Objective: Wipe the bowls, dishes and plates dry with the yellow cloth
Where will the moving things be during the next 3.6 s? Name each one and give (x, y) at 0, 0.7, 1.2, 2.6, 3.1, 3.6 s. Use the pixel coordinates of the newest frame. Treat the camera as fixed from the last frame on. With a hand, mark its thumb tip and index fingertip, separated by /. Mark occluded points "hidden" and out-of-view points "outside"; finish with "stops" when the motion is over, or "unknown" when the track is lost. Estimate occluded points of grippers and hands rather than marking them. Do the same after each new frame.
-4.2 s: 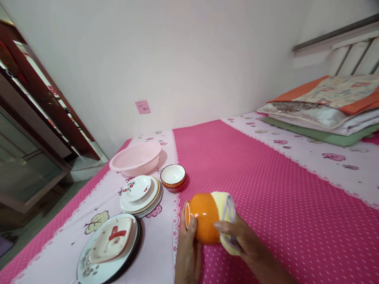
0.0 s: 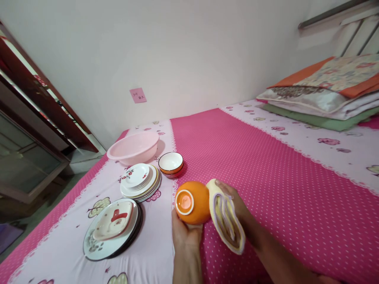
orange bowl with white inside: (193, 203) (197, 199) (176, 199) (201, 215) (187, 207) (183, 214)
yellow cloth: (225, 215) (237, 193) (229, 193) (221, 243) (250, 189) (196, 204)
left hand: (181, 200)/(184, 195) (172, 195)/(183, 185) (157, 201)/(169, 186) (196, 208)/(191, 187) (165, 199)/(179, 189) (178, 195)/(189, 187)
right hand: (218, 180)/(216, 192) (202, 196)/(200, 194) (219, 215)/(217, 193) (196, 208)/(192, 205) (266, 171)/(247, 164) (199, 216)/(185, 204)

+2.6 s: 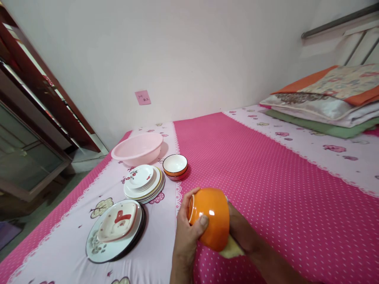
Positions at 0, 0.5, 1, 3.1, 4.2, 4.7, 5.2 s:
orange bowl with white inside: (210, 219) (193, 210) (189, 217) hidden (225, 216) (212, 213) (210, 208)
yellow cloth: (232, 248) (260, 193) (205, 207) (214, 220) hidden (223, 193) (220, 202)
left hand: (205, 211)/(198, 190) (171, 201)/(185, 192) (184, 198)/(195, 190) (203, 204)/(212, 195) (217, 211)/(207, 188) (198, 199)/(206, 193) (207, 211)/(188, 189)
right hand: (205, 211)/(199, 208) (279, 175)/(257, 168) (207, 219)/(193, 207) (221, 226)/(195, 205) unknown

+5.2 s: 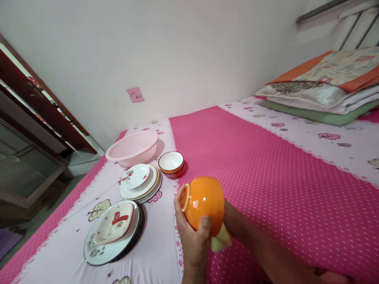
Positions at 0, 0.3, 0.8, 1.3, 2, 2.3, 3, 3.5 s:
orange bowl with white inside: (204, 205) (177, 202) (185, 202) (179, 181) (169, 161) stops
yellow cloth: (214, 199) (214, 202) (196, 214) stops
left hand: (201, 208)/(183, 188) (162, 200)/(170, 192) (170, 203)/(185, 194) (169, 205)/(182, 199) (176, 206)/(182, 200) stops

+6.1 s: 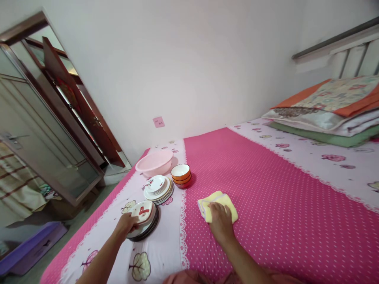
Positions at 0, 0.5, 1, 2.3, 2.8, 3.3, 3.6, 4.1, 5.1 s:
yellow cloth: (217, 207) (220, 206) (219, 204) (219, 203) (219, 203) (218, 204) (218, 203) (224, 193) (215, 172)
small square dish with red animal picture: (142, 211) (182, 202) (184, 198) (184, 196) (184, 198) (184, 198) (173, 194) (176, 198) (189, 196)
left hand: (141, 215)/(137, 220) (180, 201)/(180, 205) (176, 191)/(176, 194) (173, 199)/(171, 199) (178, 202)/(174, 205) (176, 202)/(176, 208) (168, 201)/(170, 205) (172, 198)/(173, 192) (176, 191)/(182, 186)
right hand: (216, 214)/(208, 207) (215, 208)/(210, 203) (214, 207)/(210, 200) (211, 204)/(212, 200) (213, 207)/(211, 201) (214, 208)/(210, 201) (214, 207)/(210, 202) (232, 185)/(228, 186) (213, 176)/(218, 169)

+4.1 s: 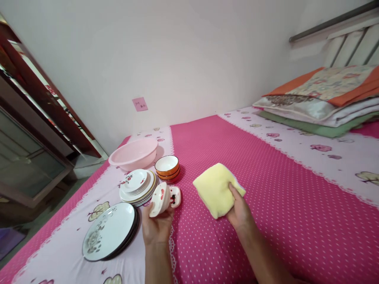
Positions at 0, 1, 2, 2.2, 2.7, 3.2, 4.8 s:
yellow cloth: (218, 190) (217, 170) (185, 195) (197, 206) (212, 190) (177, 201) (182, 220)
small square dish with red animal picture: (159, 200) (177, 197) (175, 194) (179, 197) (180, 201) hidden hidden
left hand: (154, 201)/(155, 192) (160, 192)/(168, 185) (175, 193)/(175, 180) (179, 196)/(176, 180) (161, 193)/(173, 185) (168, 197)/(171, 189) unknown
right hand: (228, 181)/(221, 180) (212, 175)/(217, 165) (187, 203)/(179, 197) (184, 199)/(182, 193) (208, 179)/(206, 173) (171, 212)/(160, 202) (188, 226)/(186, 234)

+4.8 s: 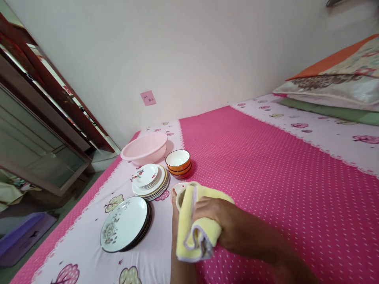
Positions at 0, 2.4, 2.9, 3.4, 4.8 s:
yellow cloth: (198, 220) (191, 194) (197, 192) (204, 191) (220, 197)
small square dish with red animal picture: hidden hidden (184, 203) (195, 219) (199, 192)
right hand: (205, 227)/(205, 237) (197, 206)/(178, 184) unknown

